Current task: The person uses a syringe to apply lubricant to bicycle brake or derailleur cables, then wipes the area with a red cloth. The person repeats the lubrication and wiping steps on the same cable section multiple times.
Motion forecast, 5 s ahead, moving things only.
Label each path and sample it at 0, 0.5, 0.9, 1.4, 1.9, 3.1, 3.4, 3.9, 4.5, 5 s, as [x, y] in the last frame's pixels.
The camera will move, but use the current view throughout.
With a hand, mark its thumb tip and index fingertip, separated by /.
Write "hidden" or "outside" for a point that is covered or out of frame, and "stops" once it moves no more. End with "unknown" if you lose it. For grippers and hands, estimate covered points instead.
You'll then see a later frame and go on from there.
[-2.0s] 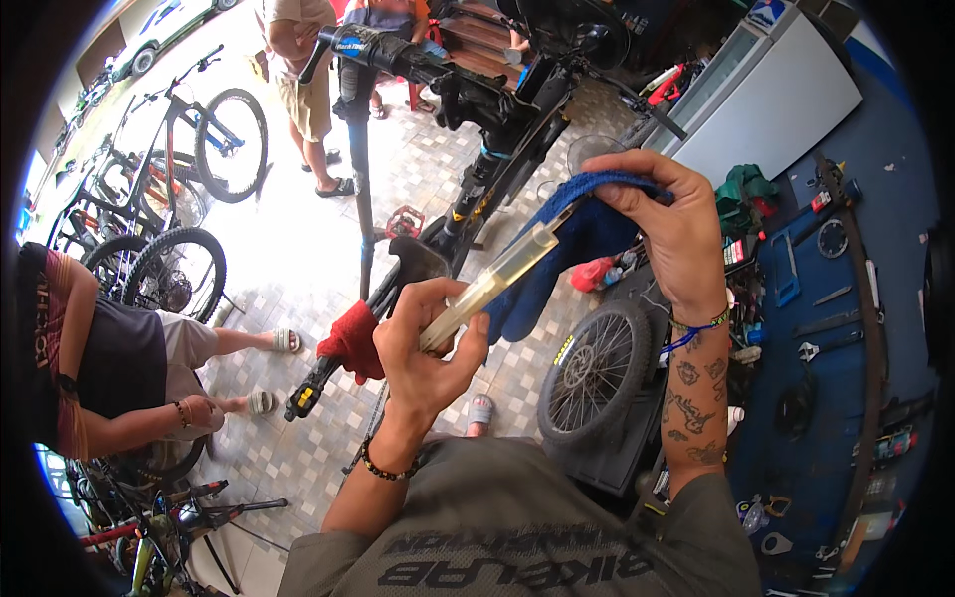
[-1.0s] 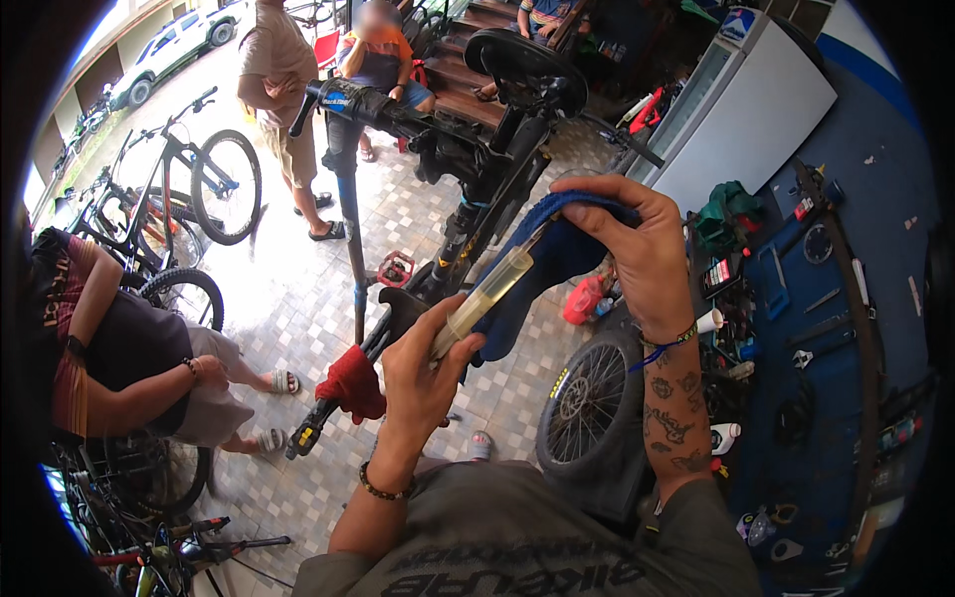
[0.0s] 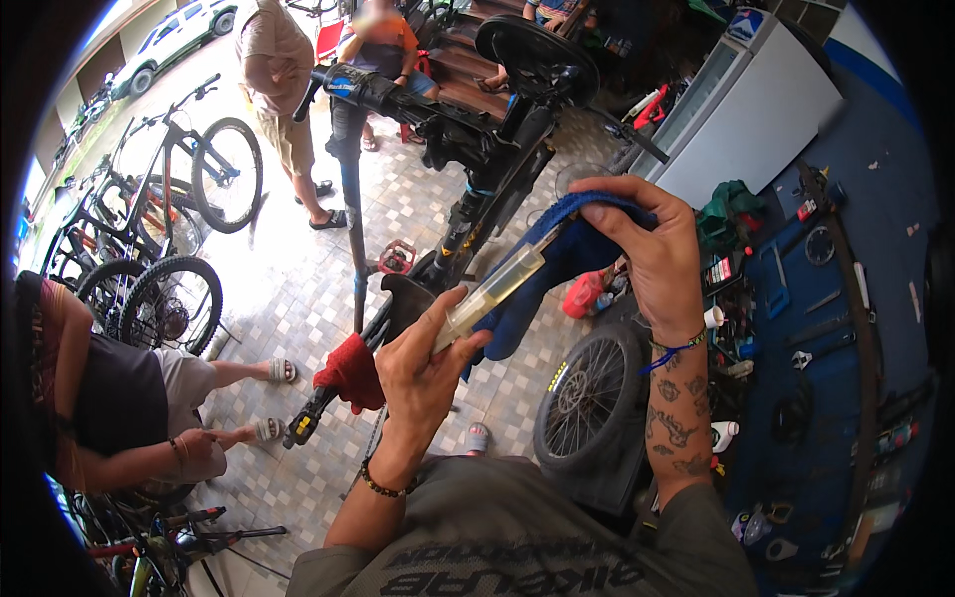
clear syringe with yellowish fluid: [492, 293] [473, 320] [411, 369] [356, 383] [441, 327] [463, 335] [460, 336] [460, 329] [465, 314] [481, 303]
blue microfiber cloth: [564, 258] [558, 259] [478, 302] [408, 287] [509, 271] [533, 287] [529, 295] [524, 286] [525, 285] [531, 269]
left hand: [488, 336]/[454, 285] [475, 353]/[436, 312] [423, 394]/[384, 375] [382, 411]/[330, 412] [427, 362]/[398, 346] [454, 366]/[425, 348] [452, 368]/[423, 348] [450, 359]/[422, 342] [449, 349]/[443, 327] [441, 334]/[468, 343]
right hand: [588, 204]/[575, 188] [587, 213]/[576, 192] [491, 206]/[476, 191] [394, 237]/[384, 223] [528, 204]/[511, 189] [561, 225]/[547, 211] [557, 227]/[543, 211] [554, 223]/[539, 206] [559, 212]/[545, 196] [555, 211]/[543, 194]

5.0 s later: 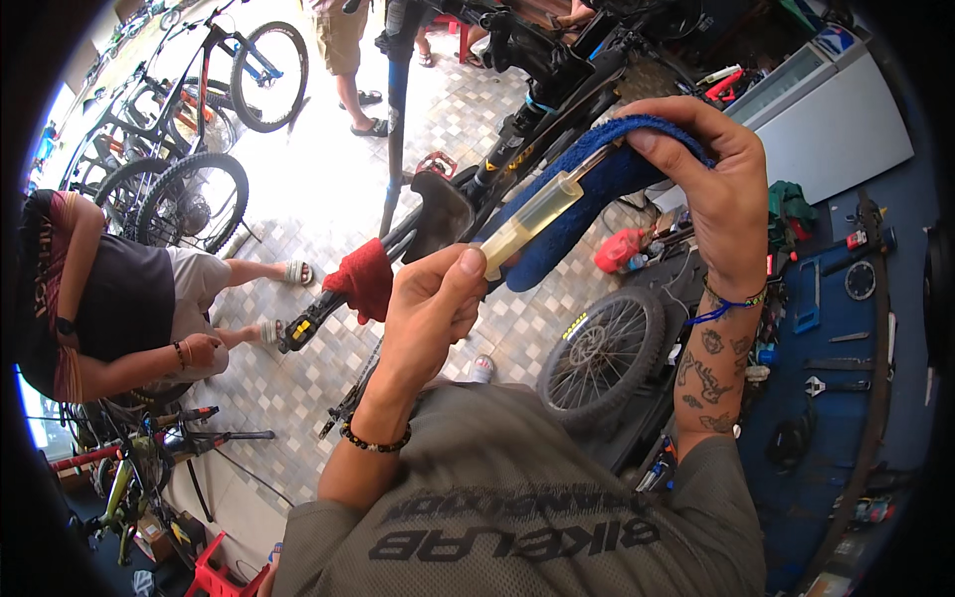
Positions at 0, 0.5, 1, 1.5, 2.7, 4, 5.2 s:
clear syringe with yellowish fluid: [525, 224] [530, 223] [531, 223] [531, 222] [532, 218] [535, 251] [532, 256]
blue microfiber cloth: [594, 194] [595, 201] [596, 204] [592, 206] [593, 196] [595, 225] [590, 233]
left hand: [472, 250]/[501, 267] [479, 248]/[507, 263] [481, 255]/[507, 268] [483, 254]/[508, 263] [483, 252]/[508, 257] [495, 266]/[511, 281] [490, 276]/[508, 292]
right hand: [636, 134]/[624, 113] [644, 138]/[632, 117] [649, 142]/[635, 115] [650, 143]/[636, 116] [637, 138]/[626, 116] [639, 163]/[620, 165] [638, 171]/[620, 170]

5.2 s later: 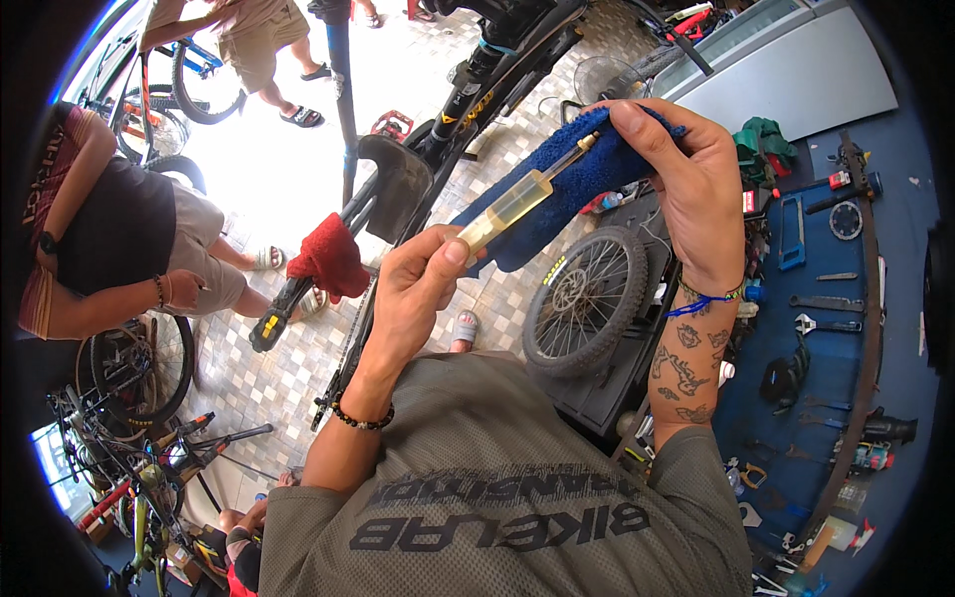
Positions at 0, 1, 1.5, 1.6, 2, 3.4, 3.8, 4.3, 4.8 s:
clear syringe with yellowish fluid: [501, 213] [500, 211] [501, 211] [500, 212] [500, 211] [598, 315] [655, 359] [652, 352] [661, 363]
blue microfiber cloth: [567, 185] [566, 181] [567, 184] [566, 184] hidden [646, 505] [637, 484] stops
left hand: [457, 242]/[479, 255] [457, 237]/[479, 253] [456, 238]/[480, 252] [455, 239]/[479, 252] [456, 238]/[479, 252] [591, 328]/[580, 331] [648, 363]/[636, 365] [647, 357]/[637, 361] [655, 370]/[647, 375]

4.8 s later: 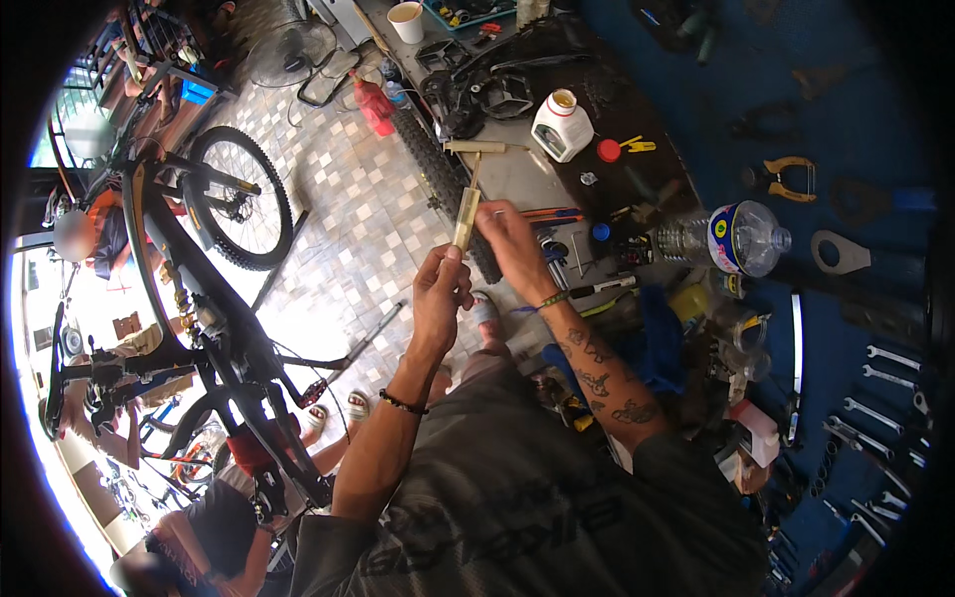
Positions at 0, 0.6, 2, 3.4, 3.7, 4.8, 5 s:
clear syringe with yellowish fluid: [464, 224] [510, 178] hidden hidden hidden hidden hidden
small metal hex key: hidden hidden [309, 529] [276, 515] [276, 512] [275, 503] hidden
left hand: [453, 250]/[465, 255] [429, 303]/[434, 293] [312, 533]/[310, 532] [280, 522]/[288, 525] [278, 520]/[288, 523] [277, 511]/[276, 508] [277, 509]/[279, 508]
right hand: [480, 213]/[482, 221] [511, 184]/[514, 168] [298, 525]/[294, 516] [273, 505]/[278, 510] [274, 506]/[277, 510] [282, 500]/[285, 500] [284, 501]/[288, 502]

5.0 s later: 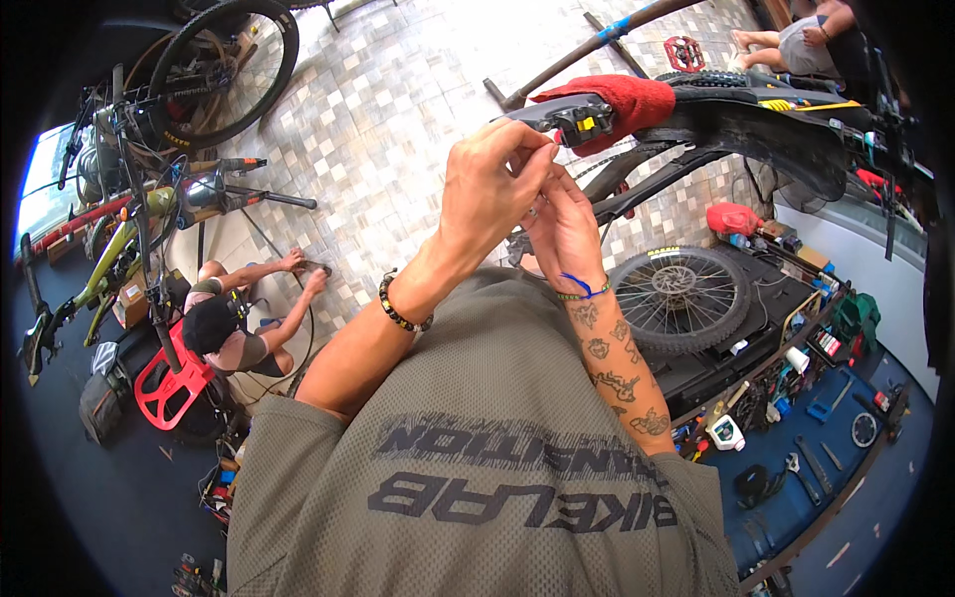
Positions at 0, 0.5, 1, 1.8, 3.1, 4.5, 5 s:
small metal hex key: hidden hidden hidden [559, 165] [537, 175] [555, 178] [547, 140]
left hand: [551, 152]/[541, 148] [557, 155]/[542, 154] [559, 154]/[545, 154] [555, 152]/[549, 156] [525, 139]/[525, 141] [529, 174]/[533, 163] [541, 154]/[521, 137]
right hand: [553, 165]/[531, 155] [546, 170]/[530, 156] [548, 175]/[532, 161] [548, 172]/[518, 177] [561, 184]/[551, 187] [568, 159]/[547, 154] [566, 143]/[548, 148]

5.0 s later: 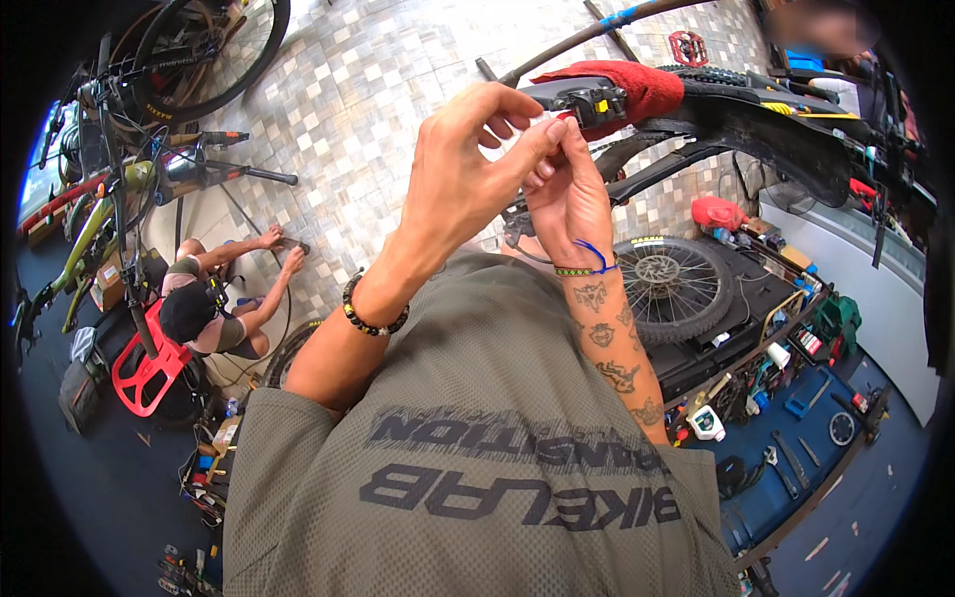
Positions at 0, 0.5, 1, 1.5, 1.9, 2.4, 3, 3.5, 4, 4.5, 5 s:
clear syringe with yellowish fluid: hidden hidden hidden hidden hidden [742, 434] [699, 404] [714, 403] [700, 427] [449, 216] [459, 175]
small metal hex key: [558, 119] [552, 137] [553, 133] [554, 130] [552, 134] [661, 304] hidden hidden hidden hidden hidden
left hand: [555, 132]/[532, 114] [557, 121]/[534, 128] [550, 132]/[535, 131] [547, 141]/[538, 128] [536, 140]/[534, 142] [623, 249]/[610, 249] [689, 368]/[675, 363] [673, 368]/[664, 363] [583, 330]/[589, 285] [454, 215]/[453, 185] [460, 201]/[457, 175]
right hand: [575, 124]/[555, 128] [576, 124]/[556, 118] [576, 122]/[546, 119] [563, 120]/[540, 116] [554, 142]/[550, 131] [673, 322]/[672, 311] [676, 406]/[677, 405] [697, 395]/[706, 390] [602, 315]/[620, 283] [557, 150]/[526, 128] [560, 139]/[527, 123]

